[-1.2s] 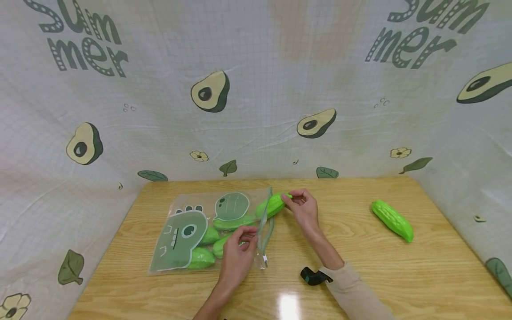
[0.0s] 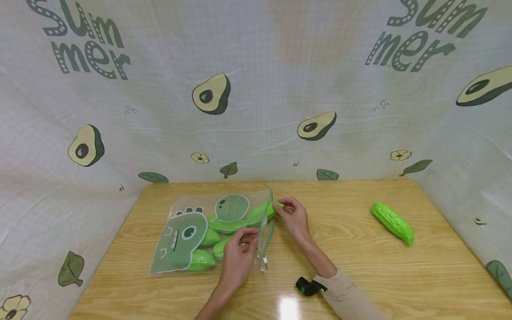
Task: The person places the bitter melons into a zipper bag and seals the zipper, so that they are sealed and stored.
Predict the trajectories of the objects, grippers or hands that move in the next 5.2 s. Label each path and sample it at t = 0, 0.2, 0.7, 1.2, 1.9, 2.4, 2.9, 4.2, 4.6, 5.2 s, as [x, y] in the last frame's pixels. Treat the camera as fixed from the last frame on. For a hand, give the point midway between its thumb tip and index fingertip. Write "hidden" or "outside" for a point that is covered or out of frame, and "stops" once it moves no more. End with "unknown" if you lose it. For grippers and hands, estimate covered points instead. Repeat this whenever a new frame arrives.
green bitter melon: [263, 212] [262, 212] [258, 213] [255, 212] [251, 212] [249, 213] [246, 214] [239, 214] stops
right hand: [277, 205] [277, 206] [277, 206] [274, 207] [270, 210] [268, 211] [265, 212] [259, 215] stops

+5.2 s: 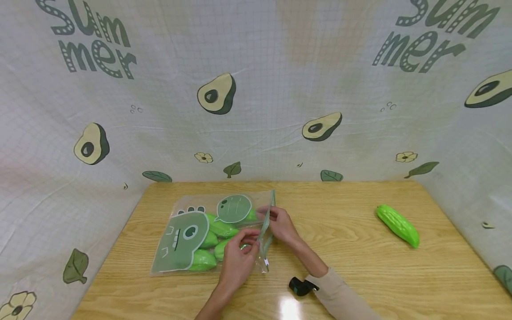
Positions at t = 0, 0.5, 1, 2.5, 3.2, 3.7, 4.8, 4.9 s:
right hand: [259, 215] [264, 219] [269, 221] [302, 221] [319, 220] [330, 221] [354, 222] [357, 223]

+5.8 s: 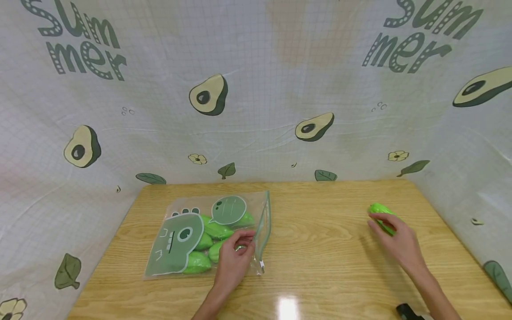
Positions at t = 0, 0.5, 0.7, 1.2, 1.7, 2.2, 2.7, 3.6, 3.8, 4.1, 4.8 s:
green bitter melon: [390, 222] [390, 222] [390, 222] [390, 222] [390, 222] [391, 221] [390, 221] [389, 217] [387, 215] [379, 215] [360, 214]
right hand: [375, 221] [389, 224] [396, 225] [403, 228] [405, 230] [406, 231] [406, 230] [408, 226] [404, 225] [397, 223] [378, 220]

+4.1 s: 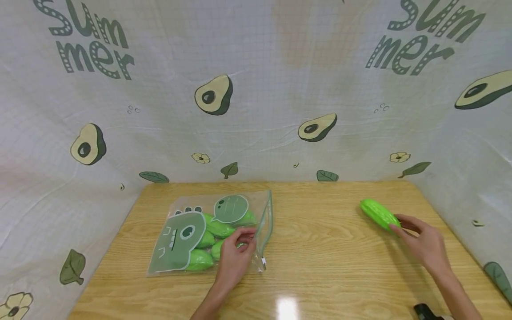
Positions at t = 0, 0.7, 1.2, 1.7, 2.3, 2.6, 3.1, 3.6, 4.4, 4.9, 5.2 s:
green bitter melon: [381, 215] [362, 214] [350, 212] [339, 212] [328, 212] [323, 212] [313, 213] [303, 215] [290, 217] [284, 219] [280, 220]
right hand: [398, 224] [380, 221] [367, 219] [357, 219] [345, 218] [339, 218] [328, 219] [319, 220] [305, 222] [297, 224] [293, 225]

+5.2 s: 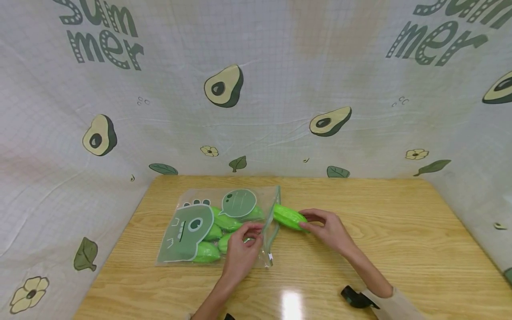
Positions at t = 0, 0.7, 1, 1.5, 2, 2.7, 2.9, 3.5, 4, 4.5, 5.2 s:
green bitter melon: [289, 217] [281, 218] [277, 218] [272, 218] [269, 218] [264, 216] [263, 216] [259, 214] [255, 212] [253, 212] [251, 211]
right hand: [302, 222] [294, 222] [291, 223] [285, 223] [281, 222] [276, 221] [275, 220] [272, 218] stops

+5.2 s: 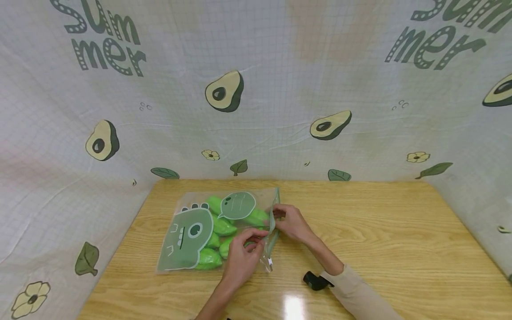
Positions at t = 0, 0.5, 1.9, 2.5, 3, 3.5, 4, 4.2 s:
left hand: [267, 242] [268, 242] [269, 242] [270, 242] [271, 242] [272, 245] [279, 248] [279, 251]
right hand: [270, 221] [267, 220] [264, 219] [268, 220] [276, 218] [281, 219] [286, 223] [288, 225]

